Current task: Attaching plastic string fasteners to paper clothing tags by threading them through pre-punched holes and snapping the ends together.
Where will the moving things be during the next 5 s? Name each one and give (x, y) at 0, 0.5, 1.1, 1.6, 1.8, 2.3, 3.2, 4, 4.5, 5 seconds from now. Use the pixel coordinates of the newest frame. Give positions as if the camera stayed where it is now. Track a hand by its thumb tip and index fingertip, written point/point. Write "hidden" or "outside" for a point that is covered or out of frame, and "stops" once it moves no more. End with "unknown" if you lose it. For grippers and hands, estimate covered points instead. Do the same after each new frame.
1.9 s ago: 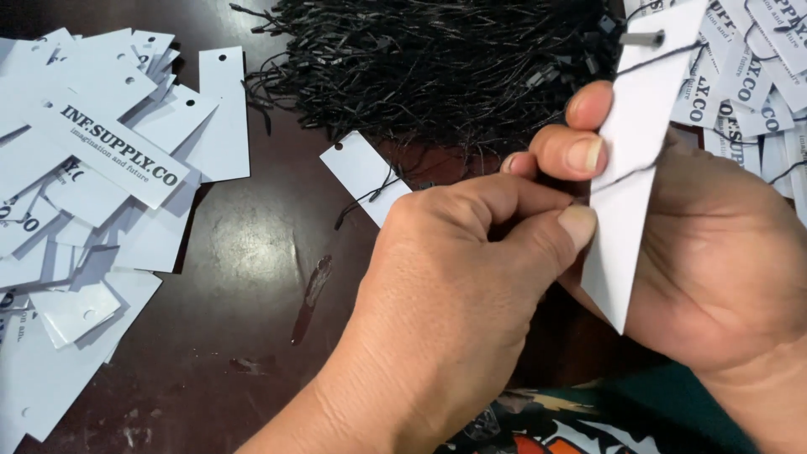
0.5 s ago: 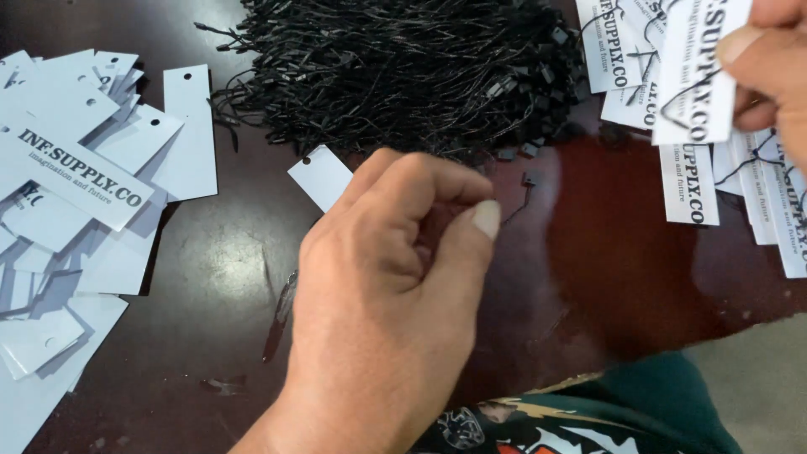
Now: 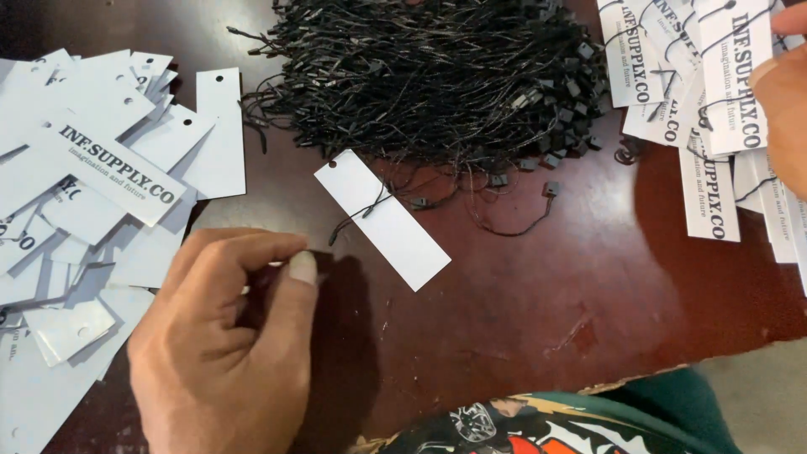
white printed paper tag with black string: (734, 76) (737, 52) stops
black string fastener: hidden hidden hidden hidden hidden hidden hidden (515, 173) (563, 155) (568, 124)
left hand: (297, 258)/(307, 251) (265, 261)/(272, 247) (270, 263)/(279, 251) (279, 251)/(290, 247) (226, 260)/(220, 237) (192, 263)/(147, 230) (256, 242)/(239, 218) (324, 233)/(315, 205) (539, 151)/(549, 137) (524, 151)/(525, 154)

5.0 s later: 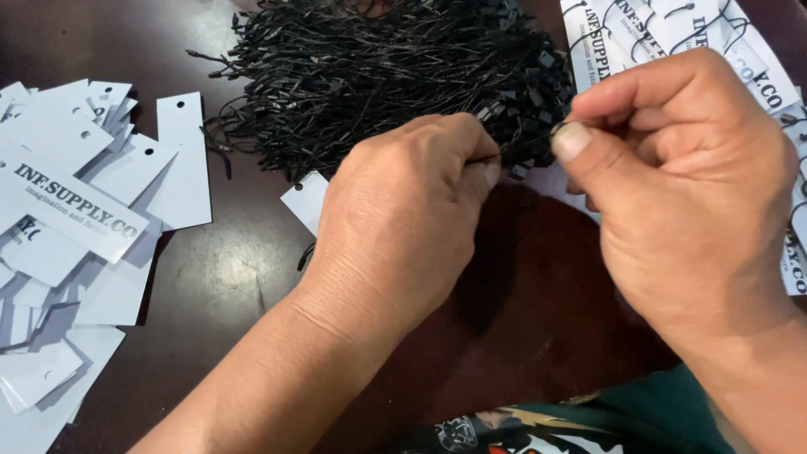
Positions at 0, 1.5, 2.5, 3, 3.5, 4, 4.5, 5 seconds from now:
white printed paper tag: (69, 204) (69, 204) (69, 204) (69, 204) (69, 204) (69, 204) (71, 202) outside
black string fastener: (527, 141) (482, 146) (445, 150) (455, 175) (467, 201) (430, 230) (430, 191) (422, 209)
left hand: (484, 171)/(486, 173) (446, 150)/(441, 157) (418, 123)/(416, 140) (447, 164)/(418, 218) (439, 203)/(420, 260) (421, 207)/(381, 280) (154, 247)/(96, 205) outside
right hand: (560, 127)/(590, 107) (524, 146)/(516, 168) (583, 160)/(564, 143) (460, 176)/(440, 149) (442, 208)/(429, 186) (407, 216)/(427, 229) (436, 195)/(444, 198) (431, 212)/(436, 214)

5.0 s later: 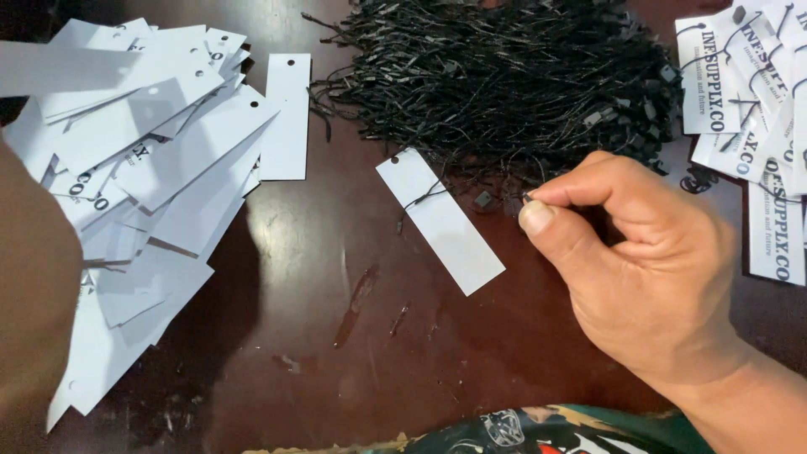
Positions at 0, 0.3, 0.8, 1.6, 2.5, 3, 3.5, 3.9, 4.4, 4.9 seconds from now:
white printed paper tag: (57, 69) (206, 107) (516, 196) (546, 210) (565, 308) (581, 311) (591, 287) (655, 238) outside (703, 186)
black string fastener: (526, 199) (528, 200) (533, 210) (551, 186) (541, 201) (506, 182) (465, 160) (645, 149) (725, 167) (677, 203)
left hand: (31, 113)/(40, 80) (150, 156)/(128, 109) (466, 279)/(455, 164) (511, 263)/(545, 183) (536, 214)/(546, 220) (539, 197)/(516, 214) (430, 128)/(429, 162) (369, 180)/(367, 201) (529, 256)/(526, 214) (613, 247)/(577, 205)
right hand: (536, 203)/(541, 206) (538, 205)/(543, 209) (537, 216)/(539, 221) (562, 191)/(565, 209) (545, 205)/(545, 208) (594, 208)/(534, 191) (568, 209)/(566, 165) (662, 158)/(674, 102) (788, 132)/(771, 82) (704, 160)/(682, 132)

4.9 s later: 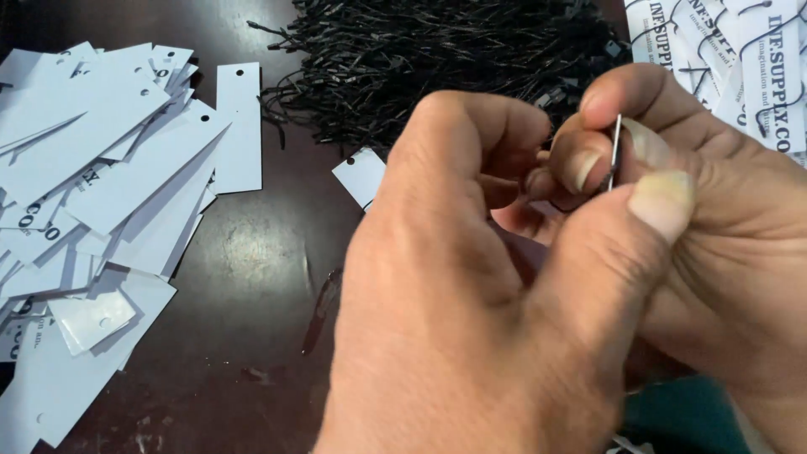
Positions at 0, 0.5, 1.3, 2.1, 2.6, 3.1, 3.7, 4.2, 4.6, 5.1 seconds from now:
white printed paper tag: (615, 158) (644, 272) (593, 177) (623, 177) (584, 234) (562, 162) (643, 173) (600, 188) (639, 158) (761, 70)
black string fastener: (610, 177) (646, 198) (559, 128) (607, 153) (549, 209) (542, 137) (615, 136) (586, 153) (624, 129) (731, 74)
left hand: (554, 228)/(522, 188) (628, 233)/(617, 228) (558, 152)/(538, 206) (589, 180)/(595, 223) (540, 181)/(544, 230) (539, 174)/(558, 209) (607, 183)/(572, 196) (575, 185)/(563, 227) (559, 168)/(556, 181) (328, 200)/(314, 165)
right hand: (627, 131)/(607, 104) (652, 151)/(633, 124) (723, 135)/(594, 129) (636, 189)/(589, 181) (576, 197)/(569, 184) (625, 156)/(609, 136) (629, 191)/(599, 217) (631, 165)/(625, 149) (665, 134)/(674, 133) (779, 46)/outside

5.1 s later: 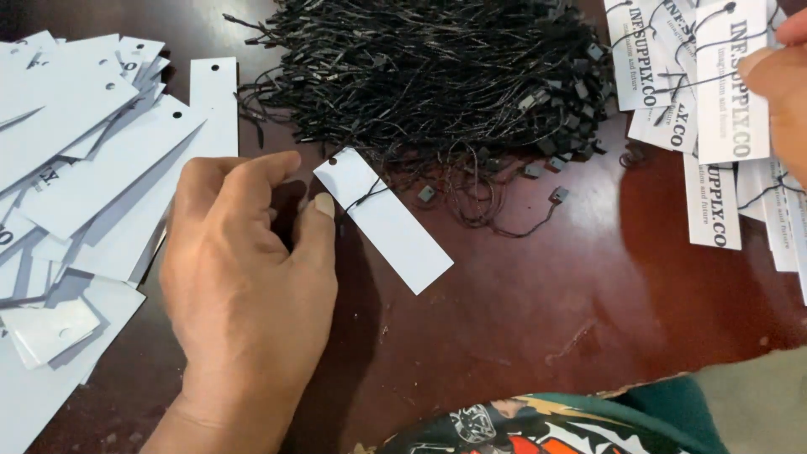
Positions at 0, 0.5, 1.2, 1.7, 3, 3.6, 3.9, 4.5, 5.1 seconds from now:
white printed paper tag: (734, 78) (720, 16) hidden hidden hidden hidden hidden hidden (717, 81)
blank white paper tag: (383, 221) (384, 215) (348, 234) (286, 231) (222, 271) (133, 262) (117, 250) (117, 250) hidden
black string fastener: (523, 233) (523, 233) (523, 233) (523, 233) (523, 233) (523, 233) (523, 233) (523, 233) (483, 213)
left hand: (312, 201)/(298, 166) (421, 298)/(399, 261) (386, 379)/(356, 290) (329, 319)/(294, 256) (156, 346)/(159, 346) (192, 333)/(129, 300) (167, 325)/(113, 329) (138, 115)/(73, 101) (193, 164)/(145, 137)
right hand: (750, 55)/(776, 35) (700, 56)/(709, 42) (379, 258)/(346, 247) (360, 306)/(328, 286) (296, 373)/(260, 319) (262, 353)/(213, 311) (284, 338)/(242, 304) (286, 336)/(264, 311) (501, 192)/(494, 164)

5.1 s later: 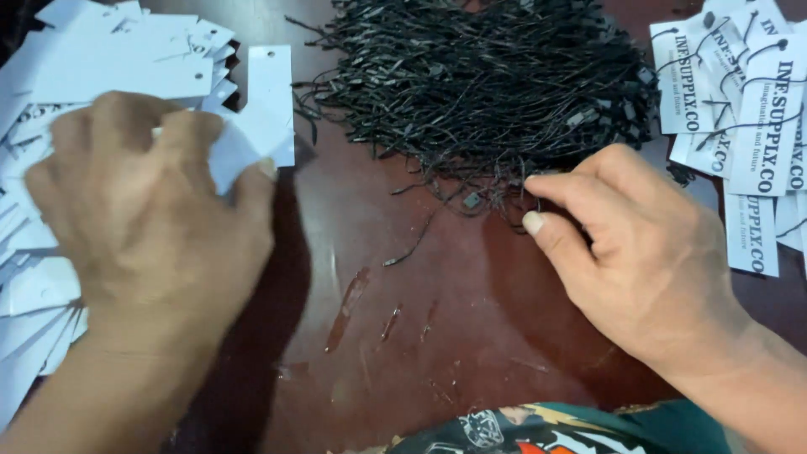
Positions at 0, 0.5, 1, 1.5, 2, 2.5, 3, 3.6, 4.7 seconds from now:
blank white paper tag: (237, 149) (288, 182) (301, 180) (396, 195) (402, 192) (371, 215) (371, 215) (371, 215) (381, 193)
black string fastener: (520, 227) (560, 248) (570, 254) (568, 254) (573, 245) (585, 259) (530, 219) (510, 250) (500, 216)
left hand: (243, 162)/(201, 135) (304, 202)/(273, 179) (312, 203)/(283, 164) (399, 222)/(377, 169) (415, 213)/(389, 162) (577, 302)/(608, 209) (387, 194)/(385, 207) (470, 257)/(468, 232) (364, 214)/(329, 216)
right hand: (539, 208)/(534, 181) (608, 226)/(594, 235) (614, 248)/(602, 245) (618, 264)/(628, 274) (625, 263)/(627, 272) (606, 244)/(643, 218) (668, 226)/(669, 225) (518, 250)/(510, 175) (512, 221)/(511, 222)

